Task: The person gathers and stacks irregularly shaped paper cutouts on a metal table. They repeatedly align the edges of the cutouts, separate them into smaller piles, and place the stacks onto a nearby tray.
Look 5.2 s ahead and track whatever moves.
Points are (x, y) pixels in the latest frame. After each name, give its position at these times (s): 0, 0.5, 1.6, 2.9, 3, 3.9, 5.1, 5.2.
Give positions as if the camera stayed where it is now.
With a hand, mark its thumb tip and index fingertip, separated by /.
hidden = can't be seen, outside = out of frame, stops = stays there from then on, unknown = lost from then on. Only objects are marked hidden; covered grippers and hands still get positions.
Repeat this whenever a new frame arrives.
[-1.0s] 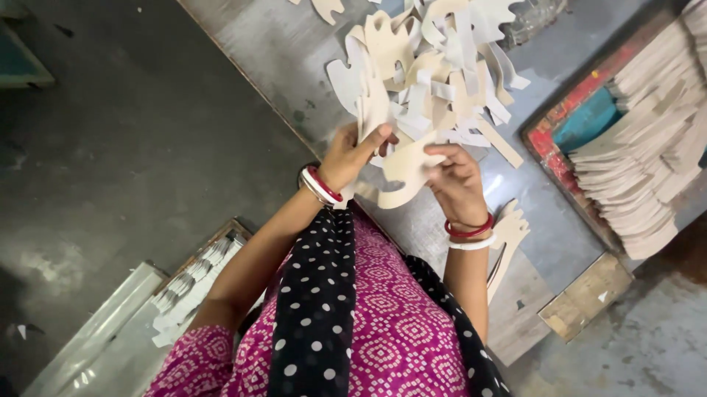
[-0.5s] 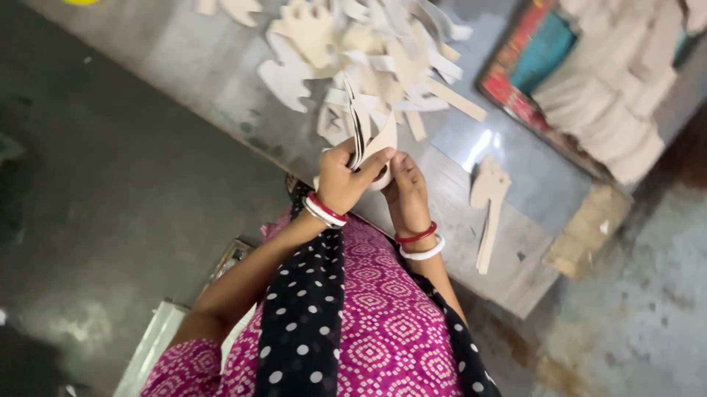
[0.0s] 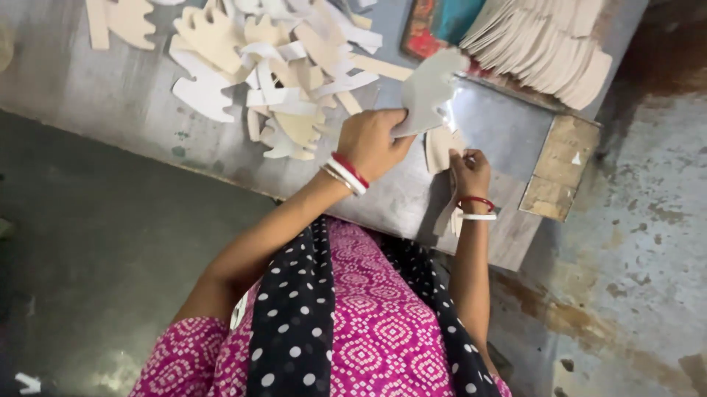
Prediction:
bunch of beige paper cutouts: (425, 97) (449, 134) (193, 144) (213, 150) (215, 150) (222, 150) (466, 150) (465, 141)
beige paper cutout with tail: hidden hidden (271, 132) (254, 95) (253, 92) (228, 110) (461, 197) (461, 177)
left hand: (415, 127)/(409, 122) (432, 140)/(436, 140) (198, 136)/(237, 150) (224, 146)/(247, 149) (231, 145)/(250, 147) (223, 135)/(232, 153) (444, 157)/(448, 151) (446, 157)/(447, 150)
right hand: (454, 151)/(461, 152) (449, 153)/(462, 157) (267, 82)/(269, 67) (283, 127)/(280, 112) (284, 129)/(275, 117) (261, 144)/(242, 105) (460, 175)/(458, 176) (462, 197)/(459, 197)

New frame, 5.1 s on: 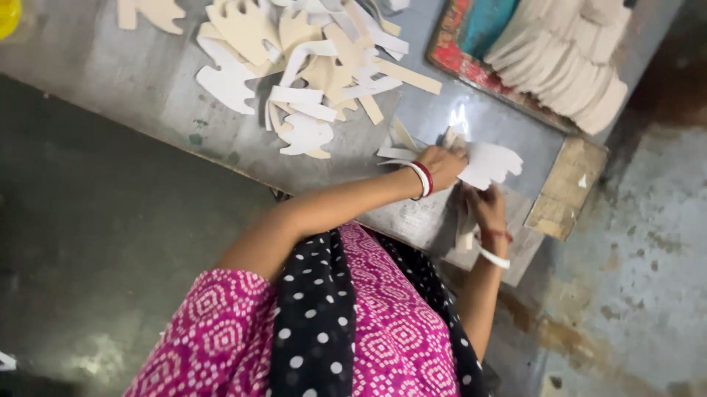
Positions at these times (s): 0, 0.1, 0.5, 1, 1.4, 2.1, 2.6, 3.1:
bunch of beige paper cutouts: (477, 164) (477, 155) (418, 126) (196, 136) (257, 115) (175, 140) (259, 130) (409, 133)
beige paper cutout with tail: (466, 210) (468, 189) (458, 163) (458, 163) (458, 163) (458, 163) (458, 163) hidden
beige paper cutout with tail: hidden hidden hidden (255, 39) (289, 221) (289, 215) (314, 135) (444, 173)
left hand: (455, 169)/(460, 163) (457, 169)/(459, 162) (431, 130)/(433, 138) (205, 134)/(240, 140) (274, 121)/(293, 128) (187, 138)/(212, 142) (304, 147)/(300, 145) (432, 175)/(422, 162)
right hand: (468, 188)/(466, 189) (468, 210)/(464, 209) (492, 161)/(496, 168) (317, 48)/(308, 25) (319, 123)/(313, 102) (295, 217)/(292, 202) (318, 150)/(332, 141) (435, 199)/(452, 196)

